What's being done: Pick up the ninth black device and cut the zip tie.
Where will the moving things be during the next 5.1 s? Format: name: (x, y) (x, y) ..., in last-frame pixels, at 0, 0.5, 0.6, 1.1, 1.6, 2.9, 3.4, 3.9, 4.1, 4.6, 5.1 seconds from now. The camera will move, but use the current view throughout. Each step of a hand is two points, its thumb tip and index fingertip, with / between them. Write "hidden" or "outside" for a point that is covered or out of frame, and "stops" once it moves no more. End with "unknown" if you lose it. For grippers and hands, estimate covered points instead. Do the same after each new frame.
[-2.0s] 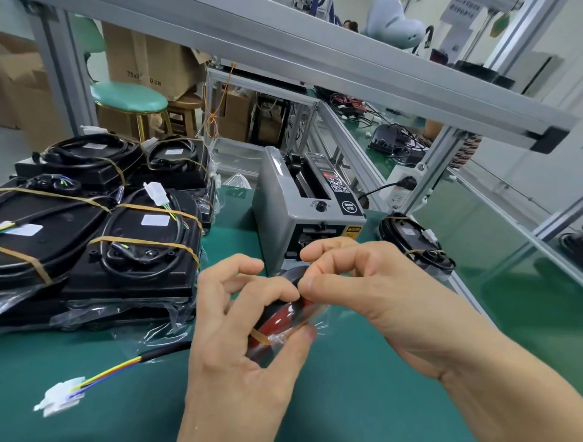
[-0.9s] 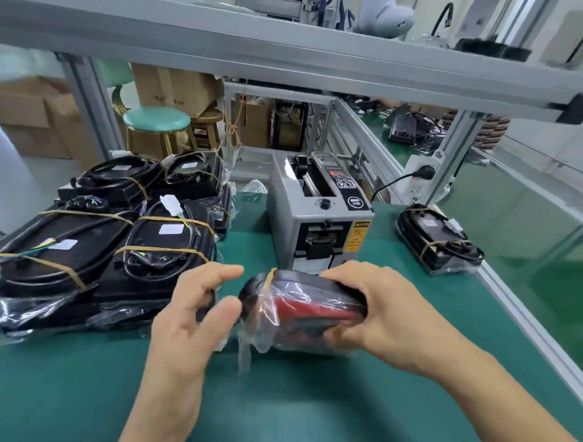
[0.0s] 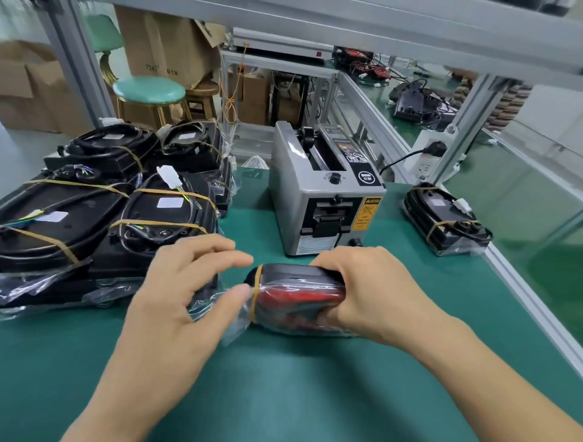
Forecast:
black and red device with cable in clear plastic wrap: (301, 300) (303, 297) (303, 298) (304, 299) (288, 298) (283, 298) (276, 312) (275, 315) (274, 314) (286, 315) (283, 318)
left hand: (246, 292)/(258, 268) (273, 285)/(272, 293) (272, 281)/(274, 292) (291, 310)/(291, 272) (285, 315)/(281, 271) (280, 317)/(275, 297) (286, 330)/(270, 342) (289, 335)/(277, 308) (289, 334)/(289, 303) (291, 335)/(283, 316) (262, 327)/(281, 287)
right hand: (313, 310)/(310, 277) (317, 311)/(307, 277) (315, 310)/(305, 276) (321, 283)/(310, 269) (324, 291)/(321, 299) (307, 245)/(315, 253) (285, 296)/(285, 309) (285, 306)/(285, 319) (288, 308)/(291, 324) (303, 284)/(309, 275) (346, 309)/(341, 275)

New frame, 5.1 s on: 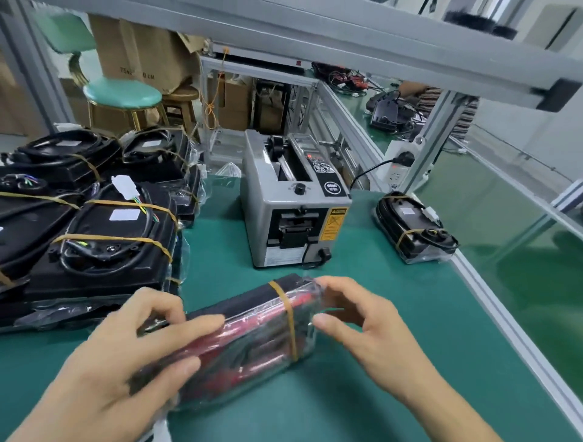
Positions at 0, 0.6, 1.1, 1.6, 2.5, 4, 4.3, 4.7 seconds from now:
black and red device with cable in clear plastic wrap: (237, 339) (277, 345) (266, 336) (234, 337) (239, 344) (237, 352) (241, 352) (249, 354)
left hand: (207, 353)/(233, 307) (320, 355)/(316, 326) (320, 347)/(322, 310) (299, 330)/(311, 311) (305, 322)/(297, 299) (300, 335)/(300, 320) (306, 346)/(310, 307) (313, 353)/(317, 296)
right hand: (307, 325)/(302, 290) (314, 306)/(325, 310) (337, 269)/(335, 278) (303, 219)/(305, 222) (308, 293)/(311, 311) (332, 285)/(340, 274) (321, 290)/(321, 298) (329, 317)/(304, 312)

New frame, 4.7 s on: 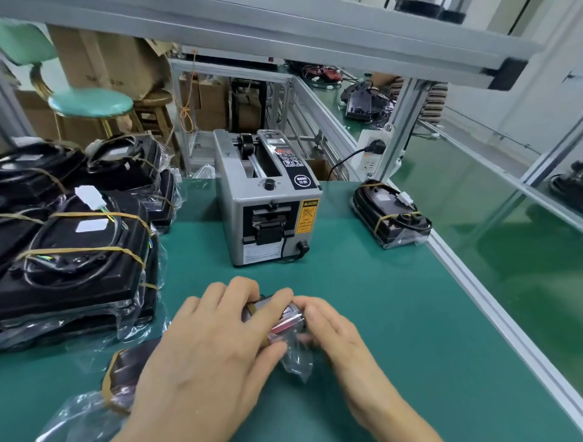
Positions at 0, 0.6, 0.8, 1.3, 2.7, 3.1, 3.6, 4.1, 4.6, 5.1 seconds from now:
black and red device with cable in clear plastic wrap: (223, 351) (259, 307) (234, 299) (256, 294) hidden (237, 280) (231, 285) (235, 286) (233, 284) (231, 283)
left hand: (284, 343)/(287, 288) (234, 322)/(212, 247) (244, 327)/(239, 257) (264, 330)/(276, 255) unknown
right hand: (301, 307)/(280, 305) (284, 308)/(287, 255) (258, 322)/(245, 281) (283, 288)/(293, 302) (275, 217)/(280, 222) (266, 226)/(265, 225) (260, 263)/(248, 268) (244, 271)/(249, 271) (254, 261)/(243, 265) (256, 253)/(239, 254)

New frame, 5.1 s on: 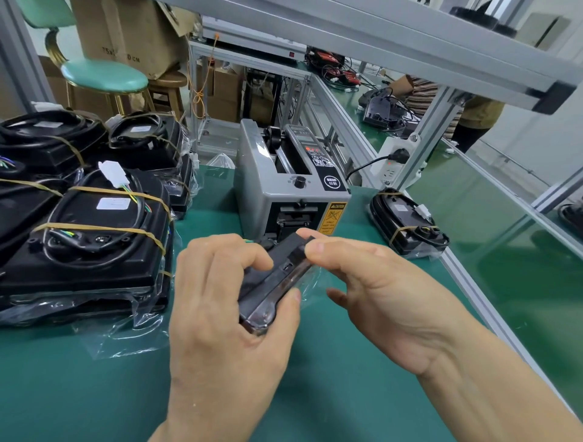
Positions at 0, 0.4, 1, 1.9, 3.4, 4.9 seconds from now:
black and red device with cable in clear plastic wrap: (274, 283) (275, 284) (275, 284) (280, 288) (273, 295) (259, 303)
left hand: (289, 288)/(268, 262) (292, 287)/(265, 258) (287, 292)/(268, 265) (292, 289)/(288, 265) (283, 296)/(270, 281) (283, 301)/(280, 290)
right hand: (306, 255)/(284, 253) (300, 264)/(277, 268) (298, 267)/(283, 261) (296, 271)/(289, 276) (299, 265)/(310, 274) (282, 286)/(294, 307)

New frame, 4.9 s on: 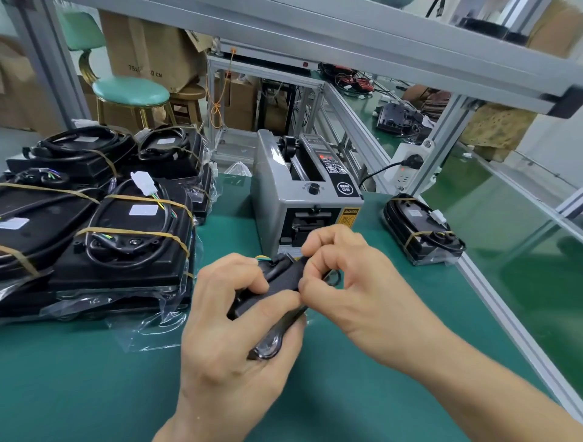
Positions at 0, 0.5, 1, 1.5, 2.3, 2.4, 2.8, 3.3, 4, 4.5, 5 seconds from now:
black and red device with cable in clear plastic wrap: (276, 301) (261, 295) (269, 322) (264, 314) (290, 319) (293, 320) (291, 320) (287, 317) (268, 344) (267, 344) (282, 334)
left hand: (299, 299)/(296, 288) (265, 300)/(260, 271) (238, 316)/(240, 255) (264, 331)/(256, 279) unknown
right hand: (297, 285)/(309, 305) (293, 345)/(281, 270) (271, 341)/(268, 278) (283, 302)/(285, 316) (328, 242)/(325, 255) (328, 238)/(326, 239) (315, 222)/(325, 228) (327, 215)/(335, 217) (279, 330)/(278, 346) (274, 334)/(274, 352) (290, 330)/(298, 310)

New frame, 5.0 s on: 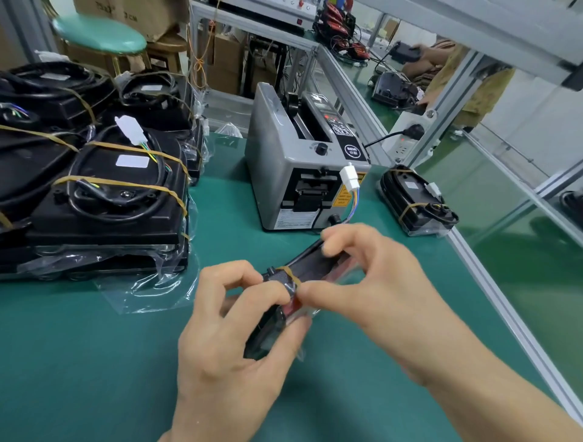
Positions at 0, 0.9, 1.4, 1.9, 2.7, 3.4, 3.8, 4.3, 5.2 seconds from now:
black and red device with cable in clear plastic wrap: (296, 293) (311, 291) (337, 288) (311, 281) (299, 284) (288, 280) (258, 271) (252, 274) (251, 266)
left hand: (309, 311)/(294, 297) (283, 302)/(288, 275) (346, 324)/(359, 262) (310, 317)/(333, 253) (306, 319)/(321, 254) (336, 326)/(321, 241) (289, 261)/(263, 218) (287, 270)/(266, 237) (288, 280)/(273, 247)
right hand: (303, 290)/(313, 269) (358, 272)/(345, 244) (375, 276)/(384, 282) (335, 266)/(344, 275) (338, 278)/(336, 264) (319, 291)/(316, 295) (338, 199)/(332, 204) (319, 184)/(329, 191) (285, 240)/(285, 249)

